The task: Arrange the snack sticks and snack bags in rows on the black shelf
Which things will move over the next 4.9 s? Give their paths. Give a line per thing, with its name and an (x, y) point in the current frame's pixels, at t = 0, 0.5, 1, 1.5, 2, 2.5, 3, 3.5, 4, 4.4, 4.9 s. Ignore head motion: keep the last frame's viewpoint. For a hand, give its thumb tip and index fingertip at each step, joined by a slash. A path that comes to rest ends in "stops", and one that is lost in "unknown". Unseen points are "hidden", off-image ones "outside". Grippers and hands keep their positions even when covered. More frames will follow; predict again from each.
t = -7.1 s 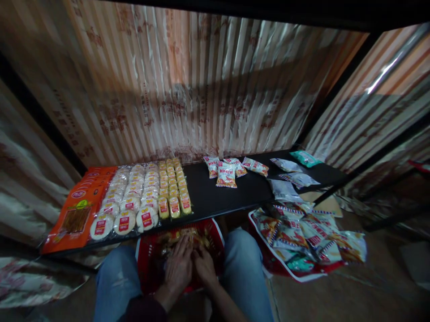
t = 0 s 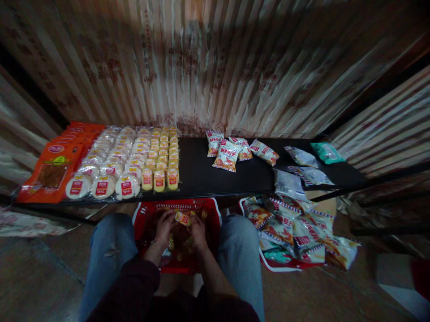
small yellow wrapped snack stick: (183, 218) (185, 218) (190, 221) (199, 208) (202, 200) (202, 187) (201, 182) (201, 179) (202, 176) (201, 173) (196, 164)
left hand: (176, 214)/(174, 212) (184, 218)/(179, 210) (189, 219)/(184, 213) (195, 218)/(194, 211) (199, 213)/(197, 202) (207, 200)/(200, 190) (203, 190)/(200, 184) unknown
right hand: (191, 215)/(188, 217) (190, 222)/(190, 219) (198, 226)/(196, 221) (206, 218)/(204, 210) (208, 207)/(206, 201) (211, 197)/(207, 191) (208, 193)/(206, 187) (209, 192)/(208, 185) (209, 189)/(206, 183) (208, 184)/(204, 180) (206, 174)/(202, 170)

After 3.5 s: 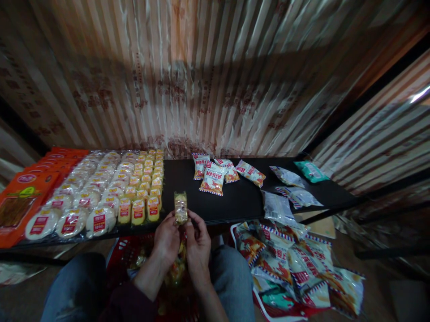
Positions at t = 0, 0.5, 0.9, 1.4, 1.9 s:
small yellow wrapped snack stick: (181, 207) (182, 204) (182, 200) (177, 190) (180, 185)
right hand: (189, 223)/(189, 214) (189, 220)/(186, 213) (189, 213)/(185, 209) (187, 202)/(184, 197) (181, 196)/(181, 191)

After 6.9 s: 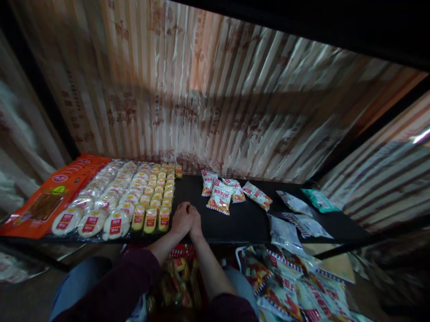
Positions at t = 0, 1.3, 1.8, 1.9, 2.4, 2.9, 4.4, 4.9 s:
small yellow wrapped snack stick: hidden hidden (168, 260) (169, 261) (169, 260) (168, 268) (178, 264) (182, 265)
left hand: (189, 208)/(190, 204) (166, 267)/(167, 261) (171, 267)/(169, 262) (173, 265)/(170, 260) (170, 257)/(168, 255) (165, 251)/(166, 255) (173, 271)/(174, 265) unknown
right hand: (188, 211)/(182, 209) (178, 281)/(171, 273) (176, 271)/(174, 258) (175, 268)/(172, 258) (174, 264)/(171, 262) (172, 275)/(171, 264) (186, 286)/(187, 270) (190, 287)/(191, 270)

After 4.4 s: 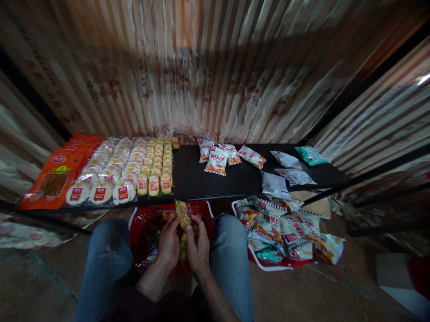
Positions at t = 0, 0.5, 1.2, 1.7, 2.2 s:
small yellow wrapped snack stick: (183, 215) (186, 214) (191, 208) (194, 202) (192, 190)
right hand: (191, 227)/(191, 218) (194, 227)/(194, 217) (199, 221)/(199, 214) (200, 214)/(197, 208) (193, 201)/(194, 195)

